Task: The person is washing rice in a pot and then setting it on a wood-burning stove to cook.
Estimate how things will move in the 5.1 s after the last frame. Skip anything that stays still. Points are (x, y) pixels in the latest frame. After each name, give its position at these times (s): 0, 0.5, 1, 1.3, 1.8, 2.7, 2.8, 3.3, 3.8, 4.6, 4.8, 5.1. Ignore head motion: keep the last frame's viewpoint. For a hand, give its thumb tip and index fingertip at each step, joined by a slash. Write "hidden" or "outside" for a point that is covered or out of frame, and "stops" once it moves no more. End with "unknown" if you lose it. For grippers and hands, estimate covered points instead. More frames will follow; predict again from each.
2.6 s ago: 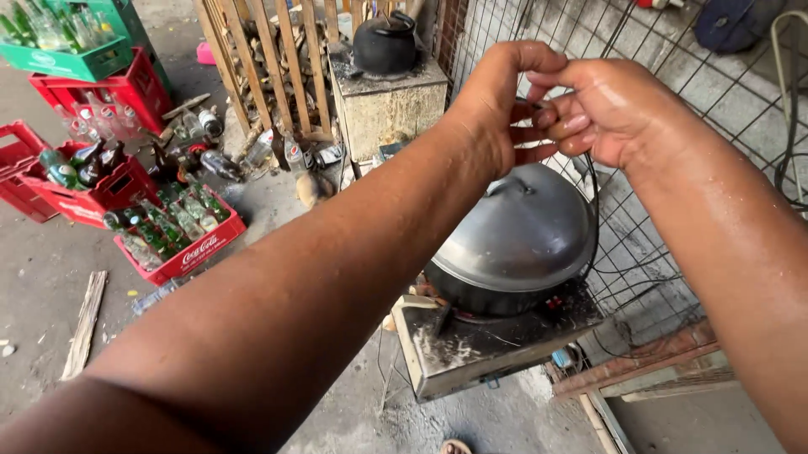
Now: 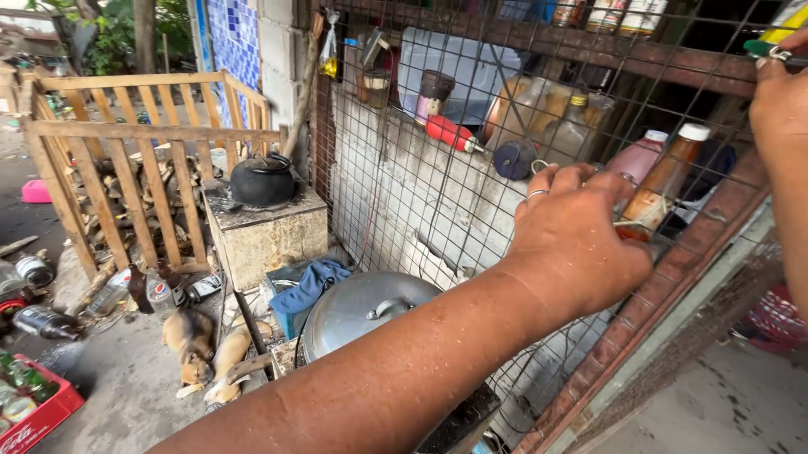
short charred firewood piece: hidden hidden hidden (306, 418) (306, 418) (306, 418) (306, 418) (322, 414) hidden hidden hidden hidden
left hand: (635, 252)/(624, 183) (556, 256)/(541, 202) (371, 313)/(354, 263) (263, 376)/(245, 335) outside/(258, 428) outside/(313, 449) outside/(306, 425) (320, 444)/(327, 426) outside/(274, 436) (59, 313)/(56, 308) (46, 261)/(41, 263) (36, 188)/(39, 183)

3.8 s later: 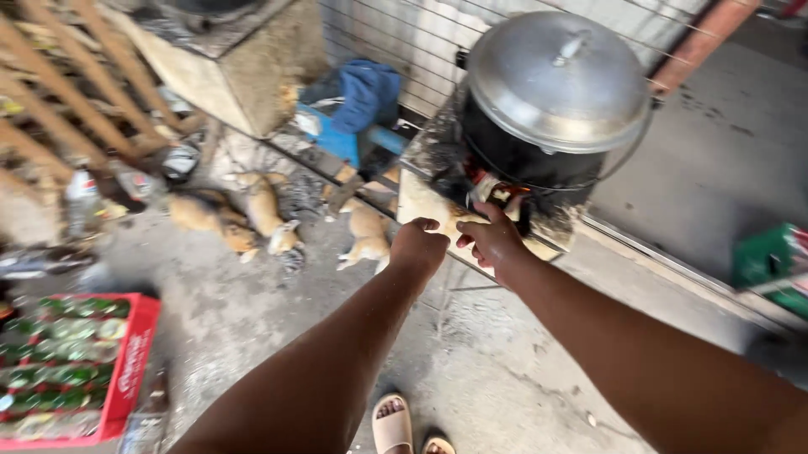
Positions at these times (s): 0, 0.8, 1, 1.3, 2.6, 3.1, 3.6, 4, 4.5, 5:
left hand: (438, 242)/(433, 224) (203, 183)/(190, 180) (104, 138)/(95, 144) outside outside outside outside outside outside outside
right hand: (458, 231)/(472, 205) (231, 181)/(219, 151) (110, 130)/(98, 101) outside outside outside outside outside outside outside

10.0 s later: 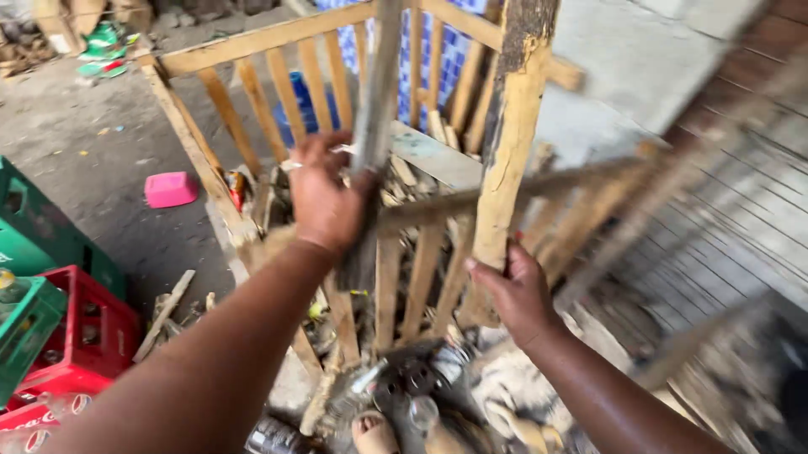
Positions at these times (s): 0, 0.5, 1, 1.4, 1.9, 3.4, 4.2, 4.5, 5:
long gray split wood plank: (372, 132) outside hidden hidden hidden hidden hidden hidden hidden
yellowish firewood stick with dark bark: (514, 126) outside outside hidden hidden hidden hidden hidden hidden
left hand: (371, 176)/(362, 164) outside outside unknown
right hand: (474, 264)/(475, 248) outside unknown

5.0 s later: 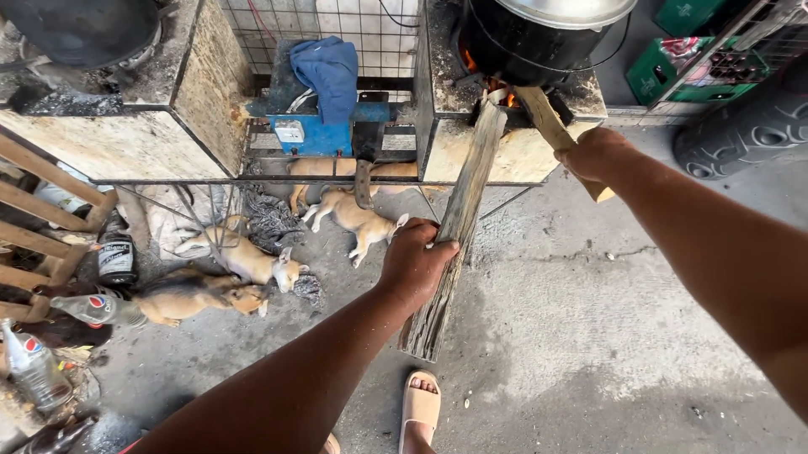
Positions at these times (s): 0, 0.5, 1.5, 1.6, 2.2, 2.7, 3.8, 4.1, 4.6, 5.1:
long gray split wood plank: (454, 230) (514, 224) (535, 207) (540, 201) (529, 168) (525, 171) (517, 143) (518, 143) (563, 184) (556, 219)
left hand: (455, 246)/(446, 246) (523, 236)/(518, 246) (478, 208)/(479, 221) (476, 210)/(476, 222) (501, 231)/(497, 239) (478, 223)/(474, 236) (498, 203)/(490, 206) (497, 197)/(490, 201) (496, 116)/(493, 113) (504, 90)/(512, 93)
right hand: (557, 160)/(581, 166) (535, 265)/(528, 255) (554, 254)/(562, 227) (559, 248)/(565, 219) (550, 190)/(546, 173) (555, 195)/(548, 174) (515, 170)/(536, 145) (514, 197)/(544, 151) (579, 278)/(610, 230) (578, 324)/(602, 269)

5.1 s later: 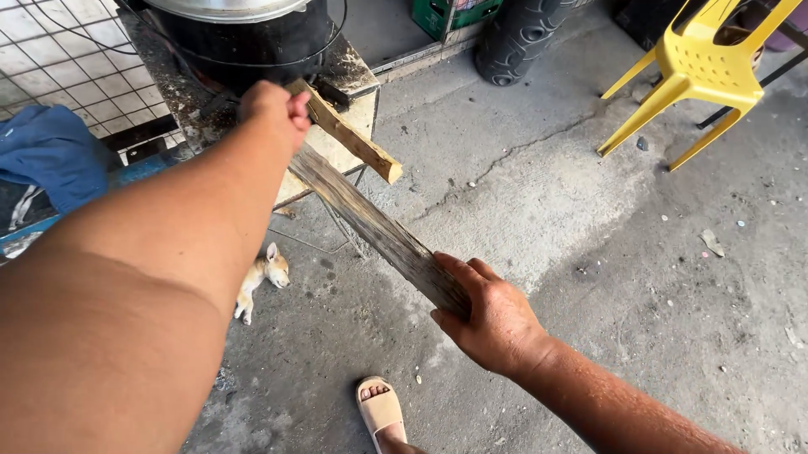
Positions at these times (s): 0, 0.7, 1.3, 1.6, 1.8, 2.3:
long gray split wood plank: (372, 224) (369, 227) (344, 200) (319, 155) (324, 151) (287, 151)
left hand: (276, 97)/(286, 97) (312, 92)/(320, 91) (314, 93)/(320, 89) (315, 91)/(323, 88) (312, 90)/(318, 91) (277, 203)/(277, 212)
right hand: (439, 316)/(436, 250) (431, 317)/(432, 254) (394, 281)/(401, 227) (361, 223)/(369, 177) (345, 193)/(348, 160) (306, 200)/(320, 176)

